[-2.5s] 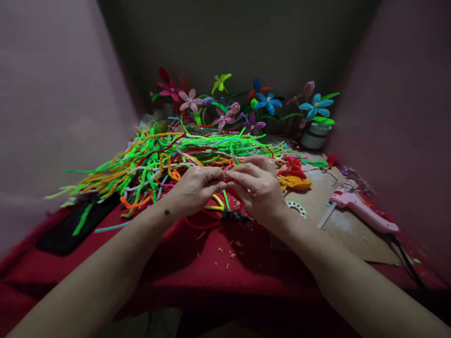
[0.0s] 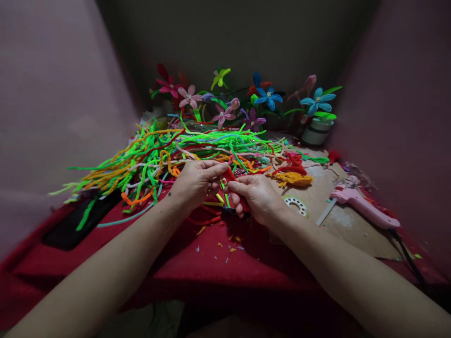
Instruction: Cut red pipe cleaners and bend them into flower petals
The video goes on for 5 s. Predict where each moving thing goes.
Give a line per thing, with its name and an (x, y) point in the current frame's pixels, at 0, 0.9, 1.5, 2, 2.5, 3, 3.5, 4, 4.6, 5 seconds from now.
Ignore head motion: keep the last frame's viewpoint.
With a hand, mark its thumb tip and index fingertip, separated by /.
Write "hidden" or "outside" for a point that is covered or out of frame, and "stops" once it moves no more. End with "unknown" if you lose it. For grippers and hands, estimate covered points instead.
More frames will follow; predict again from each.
red pipe cleaner petal: (230, 178) (228, 190) (240, 170) (238, 170) (245, 175) (249, 170) (246, 179) (240, 177) (238, 177) (237, 174)
left hand: (232, 166)/(225, 177) (237, 174)/(226, 186) (242, 181)/(233, 185) (238, 185)/(234, 195) (245, 192)/(241, 203) (227, 198)/(231, 190) (236, 189)/(247, 181) (233, 181)/(242, 174) (232, 185)/(231, 187) (229, 182)/(228, 184)
right hand: (227, 185)/(230, 193) (226, 184)/(231, 196) (234, 176)/(238, 177) (232, 174)/(233, 177) (239, 172)/(243, 172) (244, 167)/(250, 164) (238, 171)/(243, 169) (239, 181)/(238, 177) (232, 187)/(233, 179) (233, 182)/(232, 178)

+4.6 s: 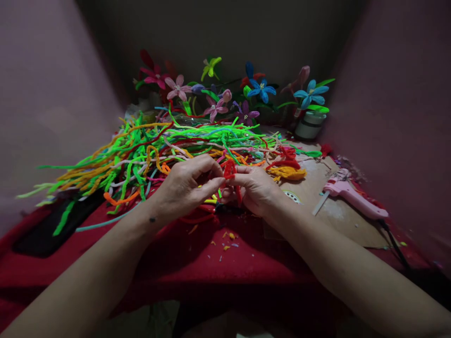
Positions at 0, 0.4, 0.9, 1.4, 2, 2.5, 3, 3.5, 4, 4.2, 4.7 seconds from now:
left hand: (224, 181)/(223, 183) (220, 178)/(220, 181) (220, 183)/(220, 187) (222, 186)/(223, 187) (225, 172)/(230, 172) (220, 175)/(226, 177) (213, 187)/(218, 184) (217, 189)/(226, 174) (227, 190)/(238, 170) (226, 184)/(221, 171) (227, 185)/(222, 191)
right hand: (224, 183)/(225, 175) (225, 179)/(224, 174) (229, 184)/(221, 179) (224, 176)/(229, 182) (230, 169)/(234, 170) (226, 175)/(233, 174) (227, 179)/(228, 183) (228, 181)/(229, 188) (223, 180)/(230, 184) (227, 174)/(231, 176) (226, 179)/(228, 178)

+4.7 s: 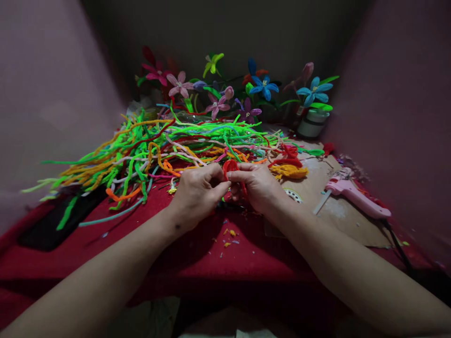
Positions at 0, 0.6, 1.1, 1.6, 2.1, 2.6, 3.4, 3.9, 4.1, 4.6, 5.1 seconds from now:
left hand: (228, 182)/(223, 188) (231, 185)/(230, 173) (235, 194)/(239, 174) (230, 199)/(234, 187) (232, 189)/(229, 189) (234, 183)/(229, 186) (233, 183)/(231, 187) (236, 177)/(230, 180) (231, 178)/(227, 178) (230, 182)/(227, 181) (232, 182)/(228, 183)
right hand: (227, 176)/(229, 175) (227, 173)/(229, 171) (229, 173)/(232, 172) (224, 177)/(229, 177) (226, 170)/(233, 172) (227, 170)/(233, 170) (228, 173)/(234, 176) (230, 176)/(233, 173) (228, 174)/(232, 173) (229, 162)/(233, 170) (229, 167)/(231, 170)

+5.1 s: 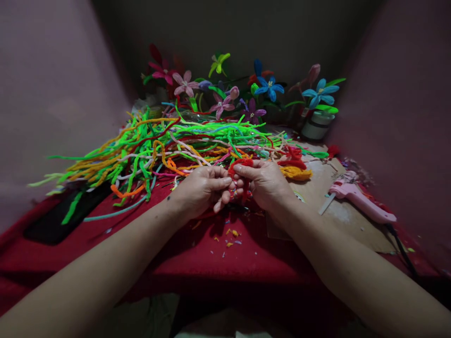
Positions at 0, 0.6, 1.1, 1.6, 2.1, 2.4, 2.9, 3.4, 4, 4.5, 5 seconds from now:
red pipe cleaner petal: (240, 168) (241, 166) (236, 171) (235, 176) (230, 163) (229, 157) (225, 150) (229, 158) (230, 164) (232, 168) (232, 172)
left hand: (236, 182)/(232, 183) (239, 175)/(231, 176) (239, 175)/(233, 179) (239, 186)/(231, 192) (229, 172)/(226, 174) (225, 168)/(223, 169) (221, 168)/(220, 174) (223, 172)/(221, 182) (223, 177)/(224, 182) (230, 186)/(223, 179) (231, 187)/(228, 177)
right hand: (233, 167)/(235, 170) (230, 168)/(234, 172) (233, 161)/(235, 172) (234, 162)/(235, 170) (231, 167)/(230, 169) (226, 173)/(224, 174) (233, 162)/(239, 161) (230, 170)/(235, 171) (224, 177)/(232, 177) (225, 174)/(226, 172) (224, 177)/(226, 173)

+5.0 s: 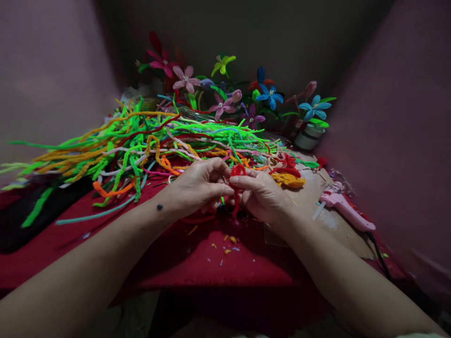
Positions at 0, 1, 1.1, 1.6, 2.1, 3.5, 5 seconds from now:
red pipe cleaner petal: (237, 177) (238, 177) (239, 177) (237, 172) (235, 173) (230, 174) (228, 184)
left hand: (235, 192)/(232, 182) (232, 191)/(230, 185) (231, 191)/(231, 186) (230, 186)/(231, 188) (231, 181)/(224, 188) (232, 174)/(231, 178) (230, 179)/(226, 186)
right hand: (230, 181)/(230, 178) (227, 189)/(233, 181) (229, 188)/(234, 180) (231, 178)/(232, 176) (238, 171)/(238, 167) (220, 188)/(223, 200) (226, 188)/(233, 188)

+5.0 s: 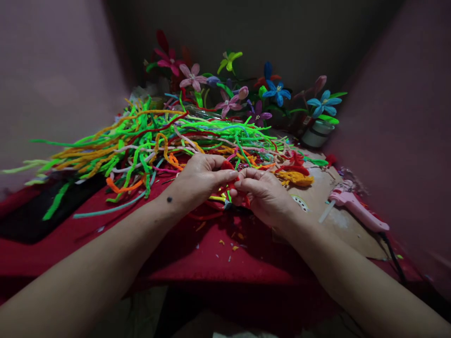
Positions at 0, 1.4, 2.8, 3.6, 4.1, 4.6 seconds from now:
red pipe cleaner petal: (236, 180) (232, 179) (234, 178) (241, 165) (251, 161) (250, 163)
left hand: (238, 176)/(234, 183) (237, 161)/(232, 170) (243, 165)/(236, 180) (236, 177)/(232, 179) (235, 168)/(233, 172) (249, 183)/(248, 186)
right hand: (234, 185)/(241, 184) (228, 186)/(233, 194) (227, 184)/(230, 198) (236, 173)/(238, 181) (245, 166)/(248, 170) (244, 167)/(246, 172)

